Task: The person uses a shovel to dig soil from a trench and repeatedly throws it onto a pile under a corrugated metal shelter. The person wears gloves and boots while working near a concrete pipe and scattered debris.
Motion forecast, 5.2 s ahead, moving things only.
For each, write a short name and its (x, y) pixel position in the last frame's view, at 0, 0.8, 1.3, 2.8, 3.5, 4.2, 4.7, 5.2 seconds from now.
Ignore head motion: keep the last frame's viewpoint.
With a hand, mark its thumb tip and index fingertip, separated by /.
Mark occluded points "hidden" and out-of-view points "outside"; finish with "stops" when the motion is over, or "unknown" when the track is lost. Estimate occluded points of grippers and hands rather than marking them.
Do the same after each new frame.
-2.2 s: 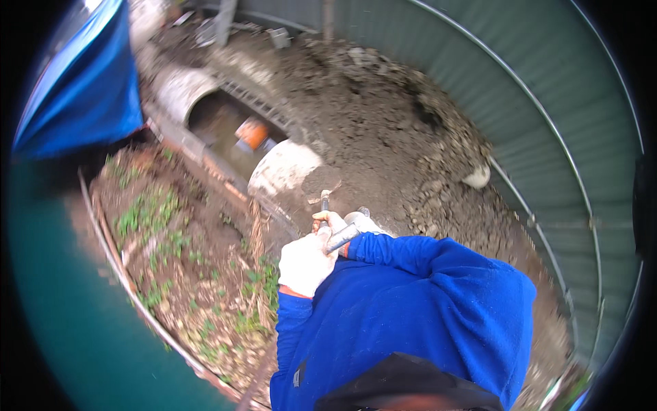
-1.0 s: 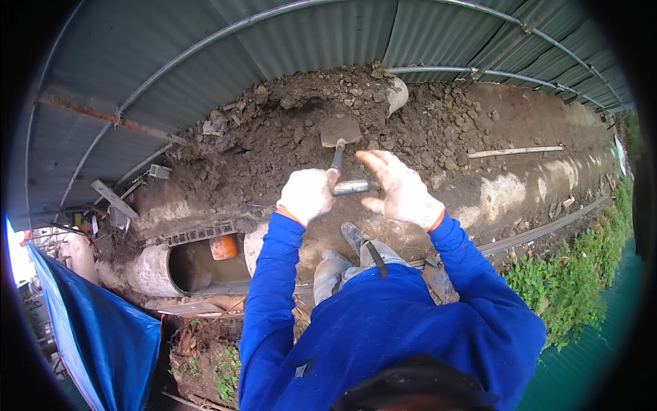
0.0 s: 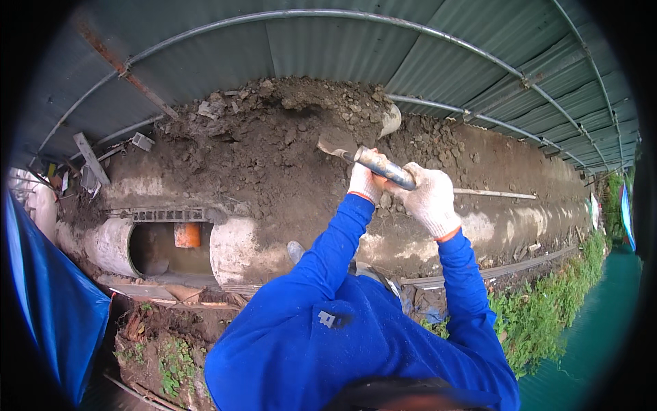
metal shovel with T-handle: (354, 157) (366, 124) (358, 116) (332, 154) (331, 131) (322, 151) (320, 169) (318, 189)
left hand: (367, 149)/(370, 155) (359, 106)/(361, 93) (366, 88)/(364, 83) (330, 199)/(333, 191) (346, 155)/(343, 157) (323, 173)/(321, 173) (320, 202)/(319, 198) (312, 239)/(299, 248)
right hand: (388, 187)/(403, 181) (373, 115)/(371, 97) (376, 103)/(385, 93) (338, 204)/(344, 199) (347, 161)/(342, 149) (327, 180)/(330, 165) (329, 218)/(337, 213) (325, 257)/(319, 227)

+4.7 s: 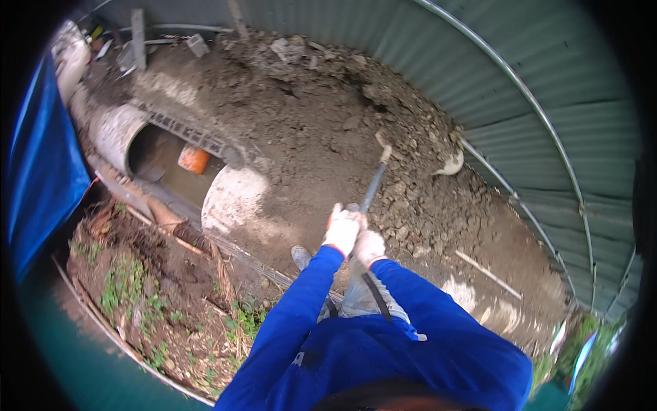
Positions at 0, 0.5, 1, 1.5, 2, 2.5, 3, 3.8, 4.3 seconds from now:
metal shovel with T-handle: (374, 185) (357, 199) (359, 198) (359, 205) (350, 250) (341, 313) (312, 352) (235, 332) (211, 325)
left hand: (357, 220)/(358, 215) (324, 245)/(305, 244) (314, 252)/(300, 255) (310, 268)/(309, 268) (300, 332)/(299, 333) (335, 388)/(333, 388) (368, 410)/(366, 409) (277, 388)/(281, 384) (234, 360)/(235, 359)
right hand: (355, 238)/(364, 235) (328, 269)/(337, 237) (367, 186)/(370, 197) (371, 167)/(370, 171) (353, 214)/(357, 218) (327, 266)/(331, 267) (276, 320)/(279, 320) (226, 311)/(228, 311) (217, 319)/(219, 321)

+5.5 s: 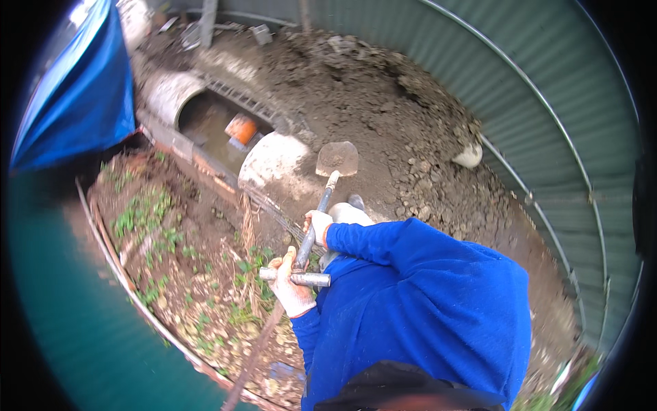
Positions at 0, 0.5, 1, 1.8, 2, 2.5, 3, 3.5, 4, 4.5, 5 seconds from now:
metal shovel with T-handle: (321, 206) (403, 147) (415, 135) (407, 103) (407, 89) (401, 143) (391, 122) (385, 145) (379, 167) (374, 183) (377, 190)
left hand: (287, 253)/(279, 261) (397, 131)/(393, 133) (426, 134)/(420, 133) (436, 81)/(436, 84) (429, 66)/(429, 67) (403, 172)/(403, 170) (396, 117)/(398, 117) (392, 150)/(391, 153) (359, 200)/(355, 207) (330, 226)/(328, 230) (333, 235)/(332, 238)
right hand: (308, 212)/(308, 216) (392, 143)/(383, 148) (428, 146)/(433, 141) (433, 95)/(438, 99) (431, 77)/(433, 80) (399, 178)/(404, 169) (392, 127)/(396, 125) (386, 155)/(389, 154) (373, 189)/(372, 184) (385, 161)/(389, 173) (388, 162)/(390, 165)

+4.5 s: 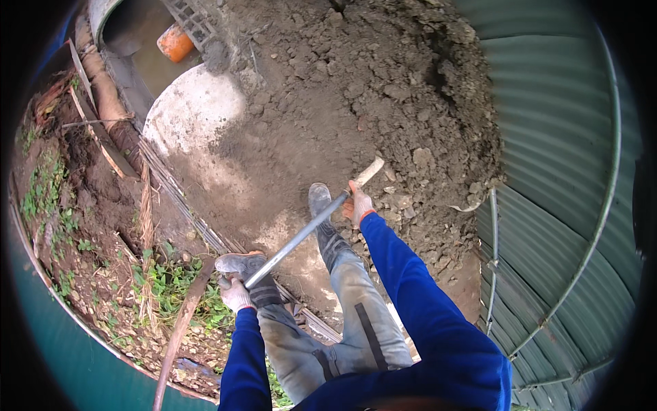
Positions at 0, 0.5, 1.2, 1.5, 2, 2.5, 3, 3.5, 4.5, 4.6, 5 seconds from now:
metal shovel with T-handle: (318, 220) (319, 234) (279, 325) (246, 351) (191, 334) (100, 278) (116, 318) (161, 361) (197, 260) (197, 254) (256, 244)
left hand: (234, 281)/(231, 280) (237, 291)/(235, 293) (254, 394)/(254, 394) outside (260, 409)/(266, 405) (102, 334)/(103, 327) (144, 389)/(144, 379) outside/(150, 404) (207, 287)/(204, 276) (219, 277)/(218, 266) (295, 240)/(305, 225)
right hand: (352, 183)/(351, 192) (356, 177)/(358, 182) (279, 269)/(280, 275) (226, 299)/(230, 305) (160, 292)/(163, 293) (113, 251)/(112, 254) (124, 291)/(125, 296) (165, 307)/(167, 310) (322, 336)/(327, 320) (316, 342)/(323, 327) (288, 353)/(288, 350)

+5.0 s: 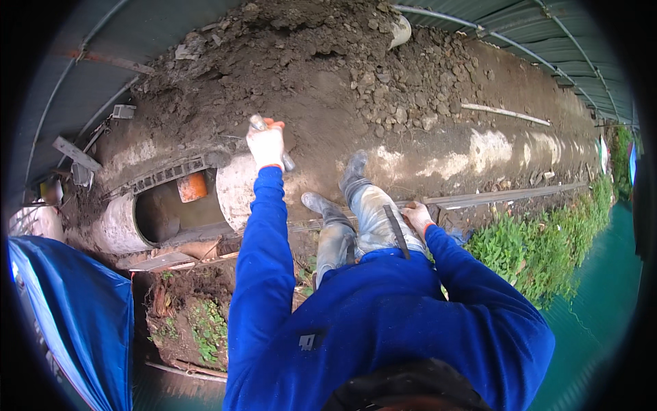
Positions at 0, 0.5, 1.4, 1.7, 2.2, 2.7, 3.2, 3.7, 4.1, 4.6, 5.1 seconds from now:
metal shovel with T-handle: (269, 144) (283, 119) (299, 119) (298, 117) (297, 117) (293, 113) (290, 113) (284, 117) (288, 116) (285, 117) (282, 119)
gray rubber boot with orange sole: hidden (365, 165) (365, 165) (365, 165) (365, 163) (355, 189) (379, 145) (425, 120) (445, 115) (423, 139) (371, 180)
left hand: (274, 130)/(272, 124) (285, 108)/(276, 107) (310, 104)/(303, 101) (308, 103)/(299, 99) (289, 107)/(281, 106) (269, 110)/(257, 104) (266, 109)/(258, 107) (267, 110)/(263, 105) (270, 106)/(266, 104) (267, 111)/(262, 106) (253, 118)/(246, 114)
right hand: (403, 210)/(403, 209) (398, 170)/(396, 171) (423, 220)/(421, 217) (420, 221)/(418, 219) (369, 160)/(376, 158) (353, 197)/(362, 199) (379, 166)/(387, 167) (414, 147)/(421, 139) (440, 132)/(441, 126) (416, 138)/(426, 137) (371, 183)/(377, 177)

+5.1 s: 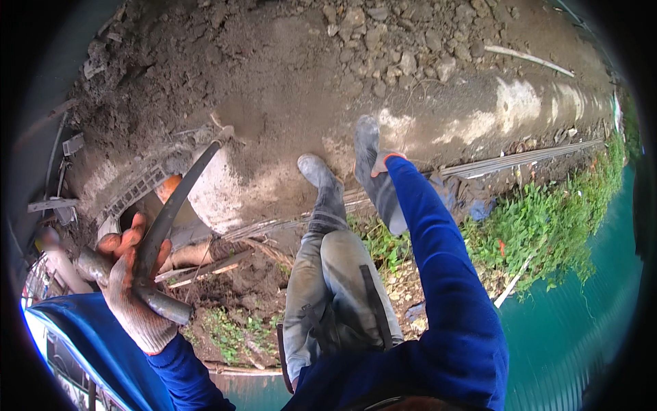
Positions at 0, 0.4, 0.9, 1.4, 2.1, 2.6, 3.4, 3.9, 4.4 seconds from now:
metal shovel with T-handle: (181, 195) (183, 203) (179, 208) (175, 210) (218, 214) (253, 291) (292, 294) (241, 244) (139, 61)
gray rubber boot with orange sole: (375, 170) (357, 168) (349, 161) (348, 150) (397, 167) stops
left hand: (124, 253)/(116, 233) (130, 259)/(123, 238) (131, 258)/(126, 237) (136, 256)/(127, 237) (269, 228)/(266, 226) (311, 302)/(297, 297) outside outside (163, 151)/(164, 134)
right hand: (375, 173)/(382, 161) (359, 185)/(375, 167) (361, 176)/(364, 168) (363, 167)/(373, 165) (352, 226)/(349, 208) (388, 244)/(375, 227) (256, 131)/(270, 146) (220, 195)/(228, 199) (174, 120)/(199, 95)

